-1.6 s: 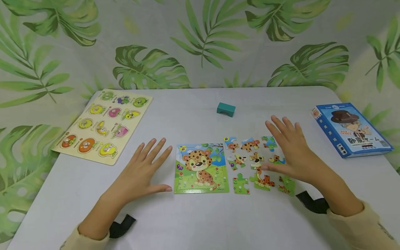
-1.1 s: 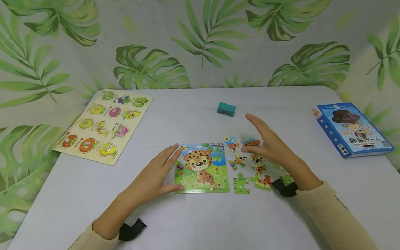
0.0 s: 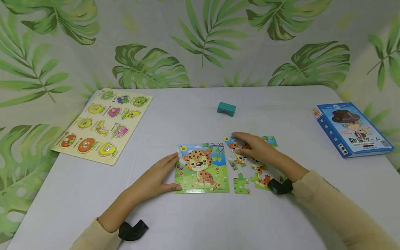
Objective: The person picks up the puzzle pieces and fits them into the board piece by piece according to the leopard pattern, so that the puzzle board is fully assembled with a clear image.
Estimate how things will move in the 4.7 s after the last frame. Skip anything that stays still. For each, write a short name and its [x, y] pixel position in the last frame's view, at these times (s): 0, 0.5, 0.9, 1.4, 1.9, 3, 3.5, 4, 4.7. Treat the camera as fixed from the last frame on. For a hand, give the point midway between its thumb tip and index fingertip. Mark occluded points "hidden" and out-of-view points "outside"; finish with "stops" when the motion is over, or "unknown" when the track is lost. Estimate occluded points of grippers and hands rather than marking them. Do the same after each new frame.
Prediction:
puzzle piece with yellow logo and leopard ear: [232, 143] [232, 143] [225, 137] [196, 160] [189, 156] stops
right hand: [236, 142] [236, 142] [229, 138] [202, 159] [194, 156] [190, 153] [201, 148] [251, 132] [258, 139]

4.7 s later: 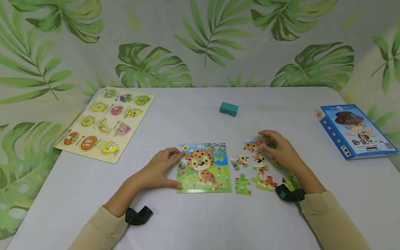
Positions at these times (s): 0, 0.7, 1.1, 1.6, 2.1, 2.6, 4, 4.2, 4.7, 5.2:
puzzle piece with spotted leopard forehead: [252, 145] [252, 146] [253, 144] [244, 140] [211, 154] [200, 152] stops
left hand: [187, 168] [187, 168] [187, 168] [187, 168] [188, 167] [192, 164] [196, 164] stops
right hand: [260, 139] [257, 144] [258, 146] [249, 141] [214, 154] [207, 151] [206, 152] [206, 151] [230, 138] [274, 129]

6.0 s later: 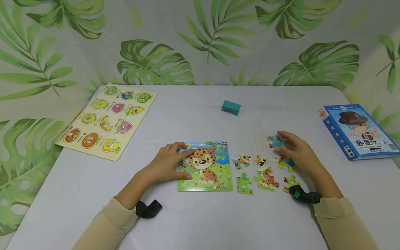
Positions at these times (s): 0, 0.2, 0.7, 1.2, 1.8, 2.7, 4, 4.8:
puzzle piece with blue sky and leaves: [275, 142] [275, 142] [277, 143] [269, 136] [223, 154] [217, 151] stops
right hand: [278, 139] [278, 140] [277, 144] [269, 139] [224, 156] [218, 153] [240, 147] [245, 158]

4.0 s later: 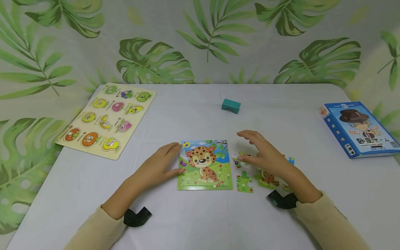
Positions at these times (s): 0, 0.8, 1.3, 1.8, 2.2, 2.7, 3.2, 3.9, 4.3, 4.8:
puzzle piece with purple flowers and leopard eye: [239, 160] [241, 159] [242, 159] [238, 155] [217, 157] [190, 164] stops
right hand: [240, 145] [245, 157] [245, 160] [243, 156] [223, 157] [197, 163] [194, 163] [196, 163] [199, 160] [242, 155]

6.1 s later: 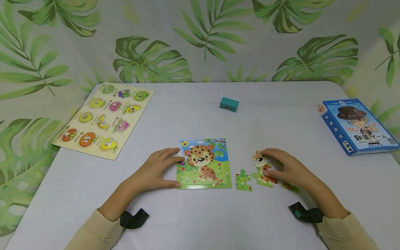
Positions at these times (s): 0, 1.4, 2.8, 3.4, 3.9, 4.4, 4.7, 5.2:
puzzle piece with leopard nose: [261, 160] [216, 164] [202, 161] stops
left hand: [186, 171] [191, 170] [197, 178] [197, 177] unknown
right hand: [263, 163] [218, 164] [204, 161] [227, 151] [279, 147] [286, 152] [284, 153] [281, 157]

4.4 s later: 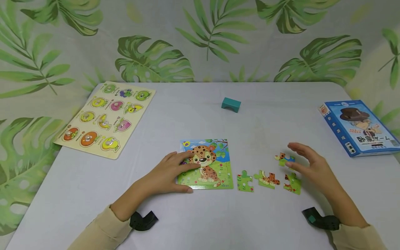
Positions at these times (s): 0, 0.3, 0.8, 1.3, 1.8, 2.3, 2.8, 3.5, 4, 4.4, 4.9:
blue and green puzzle piece with leopard cheek: [285, 160] [285, 160] [286, 160] [286, 161] [269, 158] [225, 163] [217, 162] stops
right hand: [289, 153] [286, 154] [283, 158] [283, 159] [268, 157] [225, 164] [215, 163] [217, 165] [229, 160] [245, 166] [249, 176]

